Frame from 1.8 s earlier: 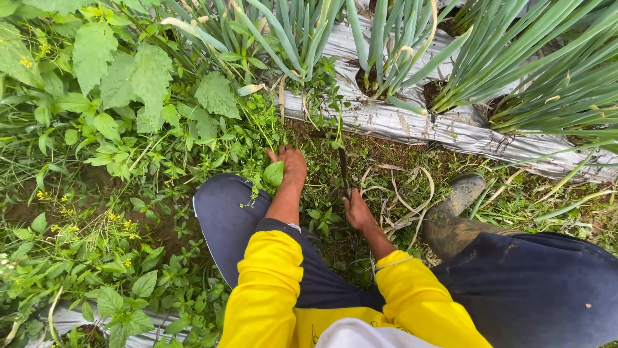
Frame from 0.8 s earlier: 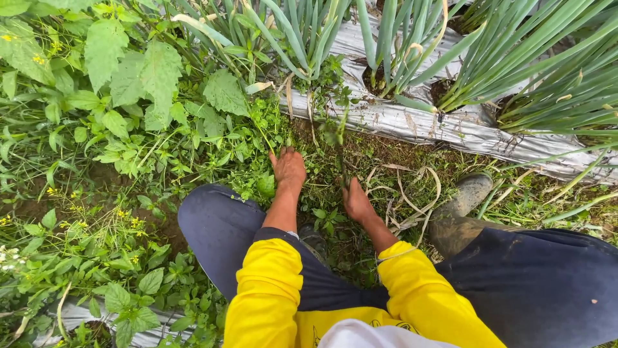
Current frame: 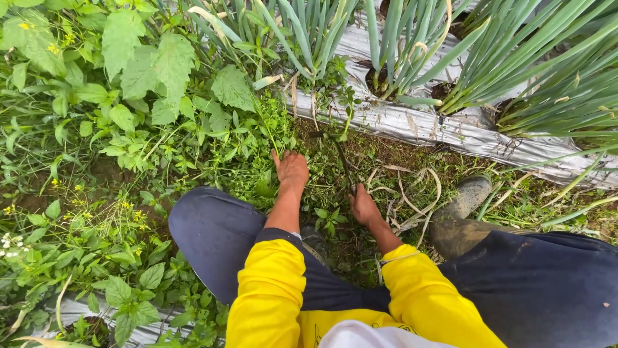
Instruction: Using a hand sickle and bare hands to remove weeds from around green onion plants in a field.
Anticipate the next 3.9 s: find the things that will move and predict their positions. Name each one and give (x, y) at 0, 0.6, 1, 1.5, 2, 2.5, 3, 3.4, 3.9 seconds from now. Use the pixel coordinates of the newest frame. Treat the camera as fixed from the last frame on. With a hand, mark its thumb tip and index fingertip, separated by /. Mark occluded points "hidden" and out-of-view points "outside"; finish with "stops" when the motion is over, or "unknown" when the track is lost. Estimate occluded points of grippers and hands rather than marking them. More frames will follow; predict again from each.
hand sickle with dark curved blade: (346, 167) (363, 135) (340, 168) (335, 171) (352, 144) (356, 137) (340, 163) (340, 152) (357, 128)
left hand: (299, 169)/(300, 167) (299, 173)/(302, 174) (300, 177)/(303, 176) (302, 176)/(302, 176) (302, 176)/(301, 177) (305, 182)/(304, 183) (305, 188)/(302, 184) (282, 151)/(283, 141) (286, 115)/(287, 103)
right hand: (349, 197)/(354, 192) (348, 166)/(359, 159) (342, 198)/(352, 187) (335, 199)/(341, 193) (340, 172)/(348, 165) (339, 170)/(345, 165) (344, 193)/(346, 191) (355, 174)/(359, 159) (353, 160)/(363, 148)

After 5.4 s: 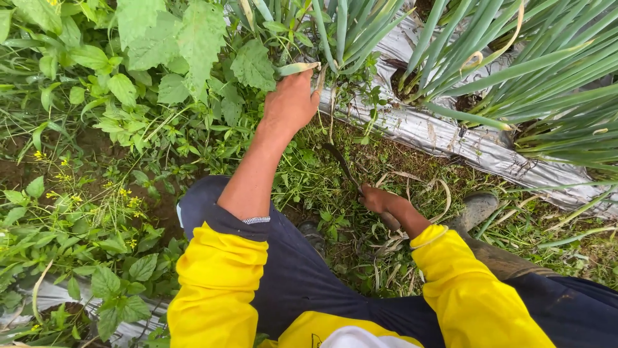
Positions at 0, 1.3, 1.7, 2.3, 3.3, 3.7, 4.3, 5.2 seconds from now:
hand sickle with dark curved blade: (349, 175) (357, 130) (355, 137) (346, 156) (352, 128) (335, 153) (337, 158) (347, 129)
left hand: (317, 93)/(308, 79) (308, 94)/(301, 76) (311, 96)/(305, 79) (312, 93)/(307, 76) (302, 90)/(296, 74) stops
right hand: (360, 197)/(363, 186) (355, 170)/(362, 162) (357, 178)/(363, 173) (360, 195)/(364, 186) (346, 170)/(353, 162) (341, 189)/(347, 183) (349, 195)/(353, 186) (339, 172)/(346, 167)

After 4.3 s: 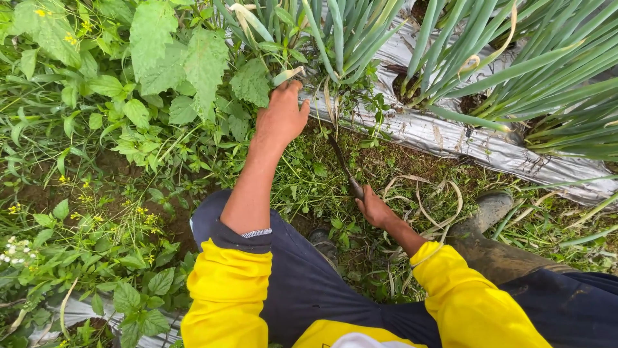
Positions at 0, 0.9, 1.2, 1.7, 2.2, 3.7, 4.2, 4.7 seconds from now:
hand sickle with dark curved blade: (344, 165) (353, 136) (332, 172) (331, 180) (342, 135) (332, 165) (333, 134) (328, 132)
left hand: (306, 106)/(300, 89) (302, 106)/(296, 89) (302, 105)/(296, 88) (298, 102)/(293, 84) (297, 93)/(291, 77) (290, 85)/(288, 79) stops
right hand: (358, 202)/(362, 193) (347, 180)/(354, 174) (352, 210)/(356, 198) (350, 209)/(352, 199) (344, 177)/(348, 174) (349, 200)/(352, 196) (339, 179)/(342, 175) (337, 174)/(341, 172)

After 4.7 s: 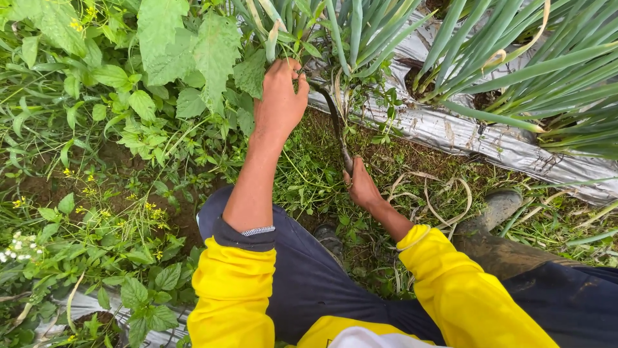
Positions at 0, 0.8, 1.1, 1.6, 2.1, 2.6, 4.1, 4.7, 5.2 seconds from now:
hand sickle with dark curved blade: (338, 128) (326, 150) (340, 123) (337, 132) (342, 174) (338, 161) (354, 177) (368, 130) (357, 165)
left hand: (302, 78)/(301, 72) (299, 81)/(300, 74) (299, 79)/(301, 73) (301, 78)/(301, 76) (304, 76)/(302, 74) (304, 76)/(302, 73) (313, 78)/(312, 73) (317, 78)/(315, 72) (318, 78)/(316, 70)
right hand: (346, 170)/(350, 169) (347, 190)/(346, 182) (346, 167)/(346, 158) (346, 174)/(349, 172) (363, 202)/(363, 196) (361, 190)/(362, 186) (378, 212)/(379, 205) (368, 175)/(372, 171) (384, 204)/(383, 195)

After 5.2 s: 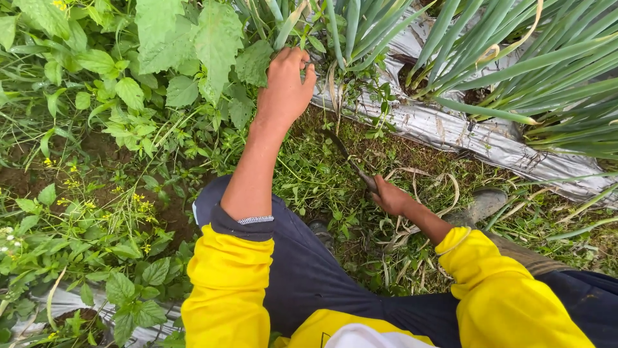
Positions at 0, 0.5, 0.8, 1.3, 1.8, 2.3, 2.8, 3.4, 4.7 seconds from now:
hand sickle with dark curved blade: (349, 159) (353, 191) (359, 182) (448, 150) (438, 163) (437, 165) (438, 158) (437, 154) (438, 152)
left hand: (312, 69)/(309, 60) (312, 68)/(310, 60) (317, 72)/(314, 63) (336, 94)/(333, 86) (388, 157)/(378, 129) (381, 151)/(373, 122) (374, 150)/(365, 120) (372, 152)/(364, 119) (371, 154)/(363, 123)
right hand: (374, 198)/(374, 190) (377, 226)/(376, 202) (389, 214)/(388, 209) (510, 196)/(519, 182) (497, 197)/(504, 182) (499, 200)/(503, 181) (498, 199)/(503, 181) (498, 198)/(511, 183) (497, 197)/(509, 175)

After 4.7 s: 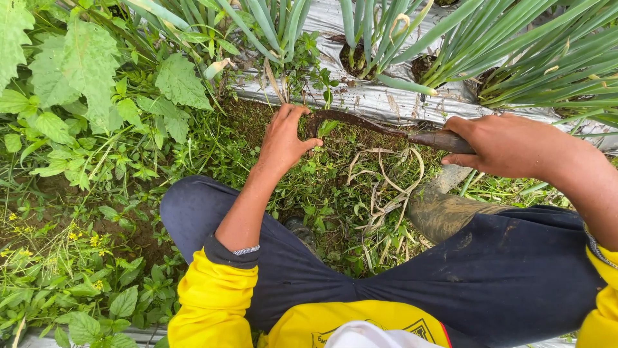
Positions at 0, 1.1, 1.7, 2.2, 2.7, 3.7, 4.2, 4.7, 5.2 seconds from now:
hand sickle with dark curved blade: (382, 130) (383, 130) (383, 129) (383, 124) (387, 118) (382, 144) (382, 138) (384, 128) (388, 116)
left hand: (321, 143)/(308, 113) (320, 149)/(309, 115) (320, 151)/(309, 115) (318, 152)/(305, 113) (322, 136)/(303, 109) (329, 133)/(315, 112) (321, 132)/(303, 111) (317, 135)/(301, 110) (316, 140)/(299, 110)

